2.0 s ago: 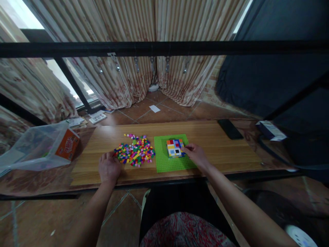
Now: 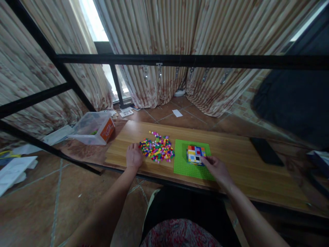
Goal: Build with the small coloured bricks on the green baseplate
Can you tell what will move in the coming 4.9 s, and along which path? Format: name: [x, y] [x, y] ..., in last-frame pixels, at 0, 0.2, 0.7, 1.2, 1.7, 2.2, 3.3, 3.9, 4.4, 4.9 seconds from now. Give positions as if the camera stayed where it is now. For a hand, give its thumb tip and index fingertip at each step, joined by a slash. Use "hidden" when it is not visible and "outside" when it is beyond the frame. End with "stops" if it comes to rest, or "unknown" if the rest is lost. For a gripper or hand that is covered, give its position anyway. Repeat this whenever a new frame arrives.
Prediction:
right hand: [202, 158]/[203, 160] [199, 160]/[202, 160] [208, 157]/[208, 159] [162, 142]/[157, 138] [163, 147]/[159, 147] [150, 146]/[149, 146] [207, 158]/[206, 157] [208, 158]/[204, 157] [207, 159]/[202, 156] [207, 157]/[204, 158]

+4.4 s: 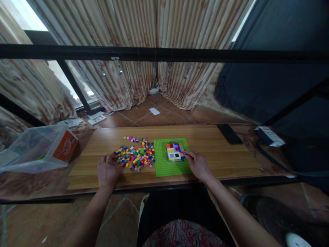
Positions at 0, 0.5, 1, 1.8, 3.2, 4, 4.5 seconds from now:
green baseplate with multicoloured brick structure: [174, 156] [174, 156] [174, 156] [175, 157] [182, 159] [182, 161] [178, 160]
right hand: [186, 155]/[181, 153] [186, 153]/[184, 154] [184, 153]/[184, 156] [176, 165]/[170, 143] [198, 144]/[201, 138] [174, 138]/[177, 130] [164, 153]/[164, 141]

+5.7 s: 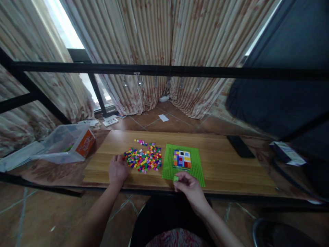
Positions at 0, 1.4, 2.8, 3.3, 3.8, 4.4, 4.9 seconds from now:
small lime green brick: [176, 178] [178, 148] [180, 146] [178, 150] [178, 149] [178, 147] [175, 151]
right hand: [174, 183]/[176, 177] [178, 149]/[176, 149] [181, 149]/[180, 147] [178, 153]/[178, 152] [178, 154]/[179, 153] [178, 148]/[178, 151] [175, 149]/[179, 157]

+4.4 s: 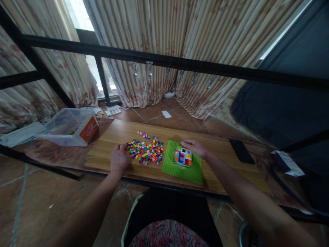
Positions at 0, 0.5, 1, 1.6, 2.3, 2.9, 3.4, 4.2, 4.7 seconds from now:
small yellow brick: hidden hidden hidden hidden hidden [155, 151] [193, 148] [181, 147] [181, 147]
right hand: [181, 145]/[180, 148] [178, 146]/[180, 153] [175, 142]/[173, 146] [144, 156]/[142, 156] [145, 158]/[144, 153] [156, 154]/[153, 153] [192, 149]/[190, 146] [180, 153]/[180, 146] [178, 153]/[179, 145]

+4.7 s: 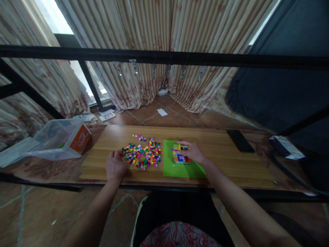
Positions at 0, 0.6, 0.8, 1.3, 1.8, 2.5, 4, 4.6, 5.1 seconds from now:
small orange brick: hidden hidden hidden hidden hidden [150, 141] [181, 145] stops
right hand: [177, 152]/[176, 144] [179, 145]/[177, 145] [179, 146]/[176, 146] [179, 147]/[176, 147] [183, 140]/[179, 140] [151, 140]/[152, 142] [181, 148]/[178, 144] [181, 147]/[180, 148] [181, 148]/[179, 149]

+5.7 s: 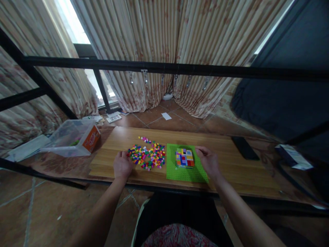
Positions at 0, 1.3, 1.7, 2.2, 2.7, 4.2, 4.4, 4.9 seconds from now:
small magenta brick: hidden hidden [146, 157] [156, 157] [169, 160] outside outside [169, 227]
left hand: [127, 157]/[129, 155] [128, 160]/[131, 157] [128, 159]/[131, 157] [128, 158]/[131, 156] [126, 155]/[126, 153] outside outside [172, 218]/[169, 232]
right hand: [195, 150]/[193, 149] [145, 159]/[145, 159] [145, 159]/[146, 157] [155, 159]/[156, 157] [167, 163]/[170, 160] outside outside [167, 212]/[168, 222]

